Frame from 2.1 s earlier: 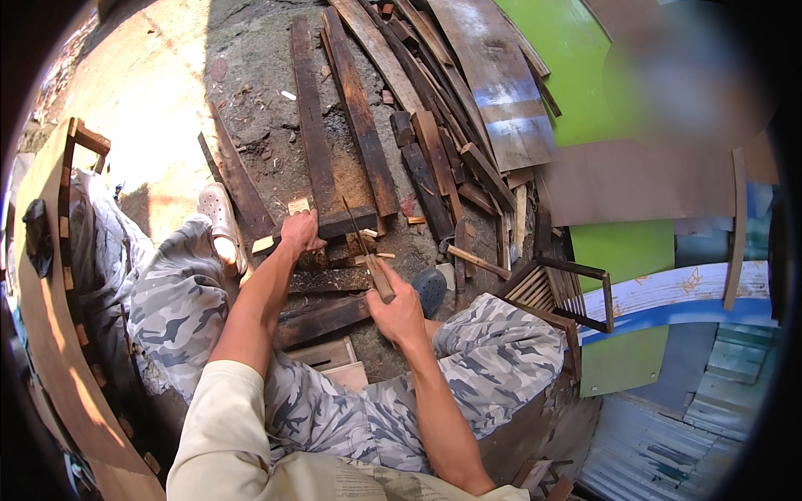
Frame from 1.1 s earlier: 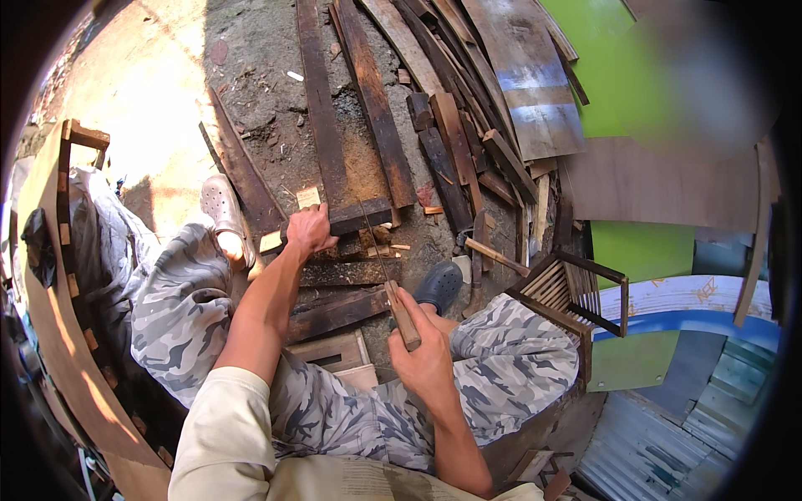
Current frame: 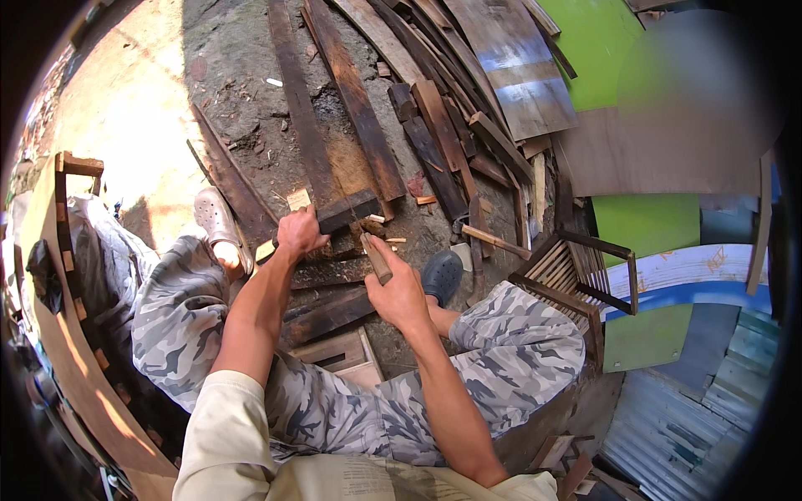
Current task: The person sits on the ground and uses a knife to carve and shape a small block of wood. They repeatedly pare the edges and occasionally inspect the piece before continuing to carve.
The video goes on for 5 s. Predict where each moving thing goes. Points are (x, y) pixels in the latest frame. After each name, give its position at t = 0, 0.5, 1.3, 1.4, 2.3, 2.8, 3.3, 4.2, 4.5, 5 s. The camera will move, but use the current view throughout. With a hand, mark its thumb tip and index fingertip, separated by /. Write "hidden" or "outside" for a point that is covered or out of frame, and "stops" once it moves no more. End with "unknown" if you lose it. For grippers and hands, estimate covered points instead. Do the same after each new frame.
dark wooden block: (322, 219) (317, 225) (314, 228) (314, 231) (315, 225) (315, 224) (306, 215) (316, 224) stops
hand saw with wooden handle: (360, 232) (356, 243) (358, 244) (358, 248) (352, 238) (356, 245) (349, 228) (365, 275) (348, 228) (369, 273)
left hand: (325, 239)/(306, 217) (324, 242)/(305, 219) (323, 243)/(307, 217) (325, 245)/(307, 219) (340, 229)/(306, 216) (337, 227)/(303, 217) (323, 209)/(292, 207) (317, 208)/(307, 216) stops
right hand: (374, 284)/(376, 245) (381, 301)/(380, 261) (373, 297)/(377, 258) (373, 299)/(377, 259) (369, 289)/(373, 251) (366, 297)/(372, 257) (355, 273)/(361, 235) (383, 333)/(384, 288) (363, 282)/(367, 243) (377, 321)/(380, 276)

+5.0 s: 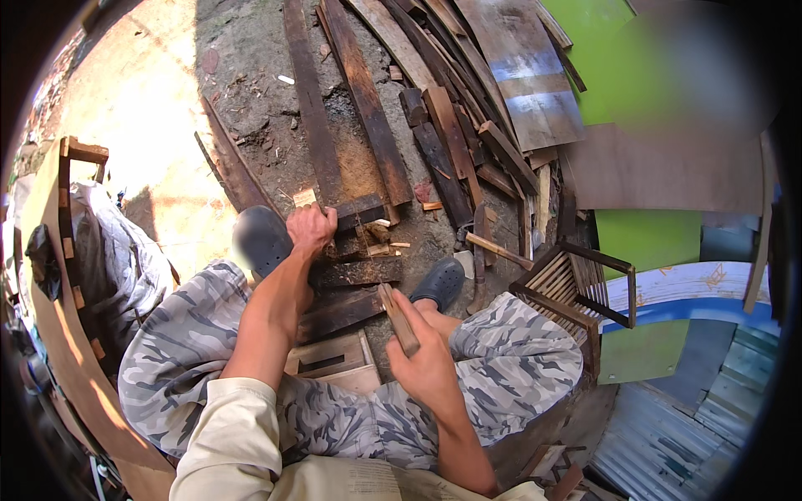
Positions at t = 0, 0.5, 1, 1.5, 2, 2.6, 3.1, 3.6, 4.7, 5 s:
hand saw with wooden handle: (381, 278) (381, 284) (383, 284) (374, 255) (369, 232) (377, 292) (384, 306) (380, 287) (367, 249) (372, 250)
right hand: (386, 327)/(392, 283) (390, 336)/(394, 292) (391, 336)/(398, 292) (382, 304)/(389, 266) (373, 287)/(383, 252) (382, 340)/(389, 297) (386, 360)/(396, 314) (384, 340)/(397, 291) (375, 311)/(385, 271) (380, 311)/(390, 270)

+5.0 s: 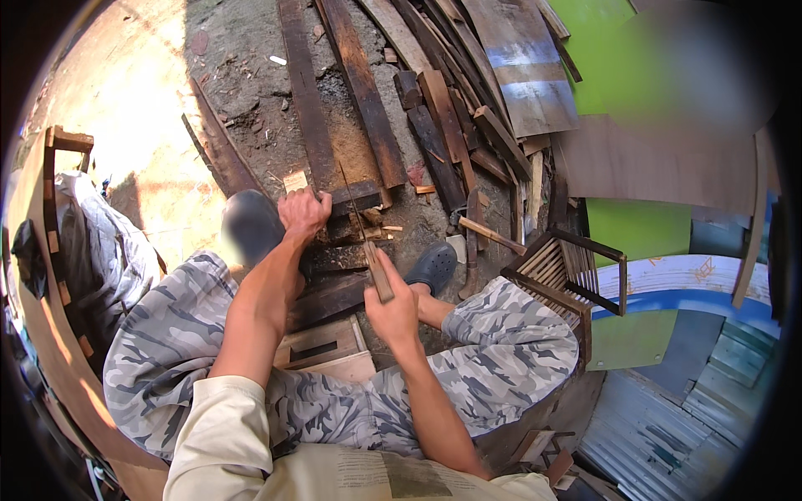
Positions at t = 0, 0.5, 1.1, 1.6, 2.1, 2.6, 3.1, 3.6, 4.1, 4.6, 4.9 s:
hand saw with wooden handle: (365, 234) (365, 212) (395, 292) (409, 300) (387, 268) (381, 230) (386, 232) (495, 368) (506, 351) (478, 360) (474, 352)
left hand: (322, 191)/(309, 196) (324, 197)/(312, 197) (317, 199)/(305, 199) (316, 196)/(304, 197) (318, 194)/(306, 197) (319, 198)/(305, 199) (321, 198)/(307, 198) (324, 189)/(306, 191) (369, 260)/(372, 228) (358, 260)/(347, 259) (343, 242)/(326, 241)
right hand: (374, 297)/(383, 255) (365, 267)/(377, 232) (382, 346)/(391, 300) (387, 351)/(397, 303) (376, 322)/(389, 275) (363, 289)/(375, 250) (358, 288)/(372, 252) (443, 409)/(460, 373) (462, 381)/(479, 350) (425, 362)/(444, 326) (426, 350)/(445, 315)

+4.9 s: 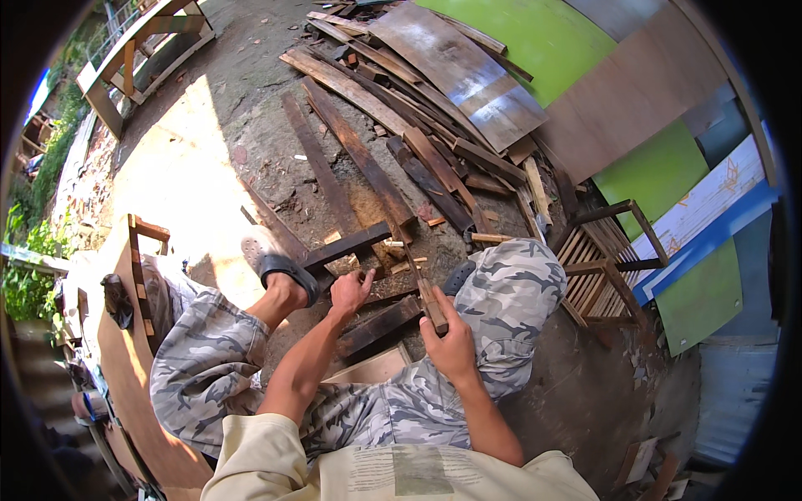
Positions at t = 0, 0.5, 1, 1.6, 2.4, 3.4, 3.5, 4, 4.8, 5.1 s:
dark wooden block: (336, 249) (336, 249) (344, 243) (347, 245) (337, 262) (356, 259) (357, 261) (357, 257) (354, 255) (348, 259)
hand saw with wooden handle: (416, 272) (428, 250) (418, 230) (414, 244) stops
machete: hidden hidden hidden hidden hidden (428, 184) (408, 188) (385, 186) (425, 186) (420, 188)
left hand: (372, 273)/(361, 278) (354, 269)/(340, 249) (353, 266)/(339, 244) (350, 267)/(336, 250) (348, 253)/(349, 267) (391, 268)/(362, 244) (394, 271)/(362, 244) (399, 271)/(364, 244) (388, 265)/(373, 234) (381, 268)/(369, 234)
right hand: (424, 320)/(437, 289) (442, 303)/(451, 273) (425, 295)/(429, 263) (496, 288)/(511, 281) (516, 262)/(524, 261) (436, 219)/(446, 222) (410, 225)/(421, 223) (381, 230)/(398, 216) (424, 216)/(422, 207) (414, 219)/(419, 208)

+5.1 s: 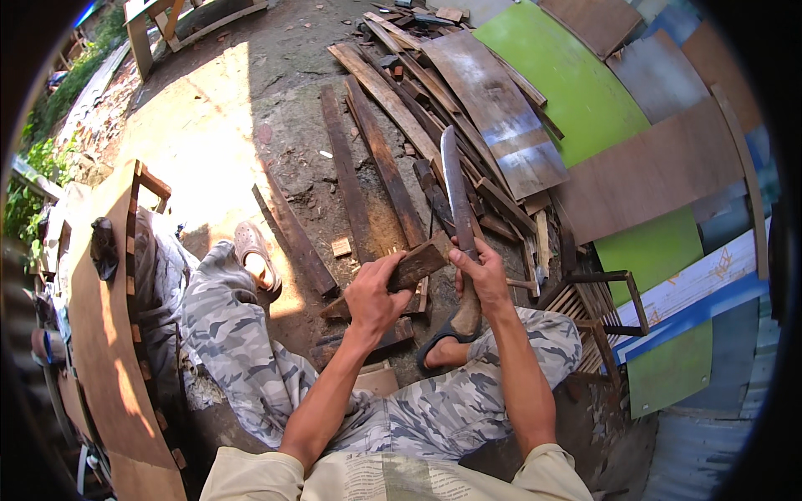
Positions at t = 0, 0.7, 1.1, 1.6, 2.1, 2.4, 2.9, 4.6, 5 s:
dark wooden block: (396, 278) (400, 302) (404, 309) (395, 263) (343, 265) (342, 265) (338, 269) (365, 279) (365, 279)
machete: (461, 223) (447, 217) (438, 224) (415, 222) (402, 232) (388, 254) (391, 243) (374, 290) (364, 286)
left hand: (404, 288)/(401, 253) (384, 265)/(404, 263) (388, 263)/(410, 268) (404, 274)/(387, 235) (359, 269)/(328, 251) (360, 268)/(332, 255) (356, 265)/(321, 262) (364, 289)/(353, 270) (375, 290)/(361, 262)
right hand: (452, 251)/(453, 240) (441, 260)/(439, 243) (423, 269)/(430, 246) (404, 269)/(409, 245) (413, 263)/(416, 254) (405, 275)/(411, 271) (408, 267)/(412, 260) (365, 315)/(376, 296) (336, 320)/(353, 298)

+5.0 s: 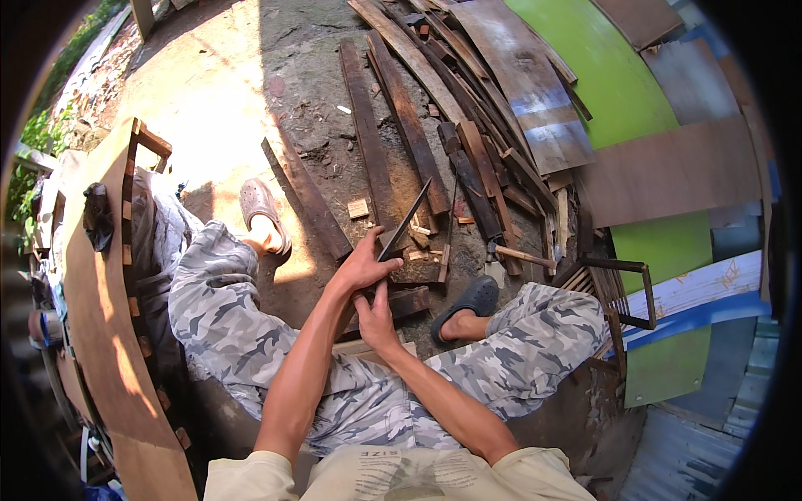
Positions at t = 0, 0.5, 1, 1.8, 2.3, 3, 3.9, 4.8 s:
machete: (386, 254) (375, 240) (366, 242) (350, 247) (363, 251) (384, 255) (375, 243) (358, 240)
hammer with wooden handle: (521, 257) (521, 257) (510, 265) (495, 275) (487, 263) (438, 242) (413, 255) (421, 253)
left hand: (398, 259)/(382, 227) (379, 246)/(374, 225) (370, 252)/(366, 229) (357, 259)/(346, 238) (366, 263)/(357, 242) (391, 265)/(389, 241) (370, 255)/(373, 228) (358, 247)/(356, 235)
right hand: (356, 291)/(373, 267) (408, 281)/(407, 263) (506, 273)/(516, 261) (488, 279)/(498, 275) (483, 270)/(491, 264) (437, 245)/(441, 233) (398, 245)/(409, 246) (409, 235)/(420, 237)

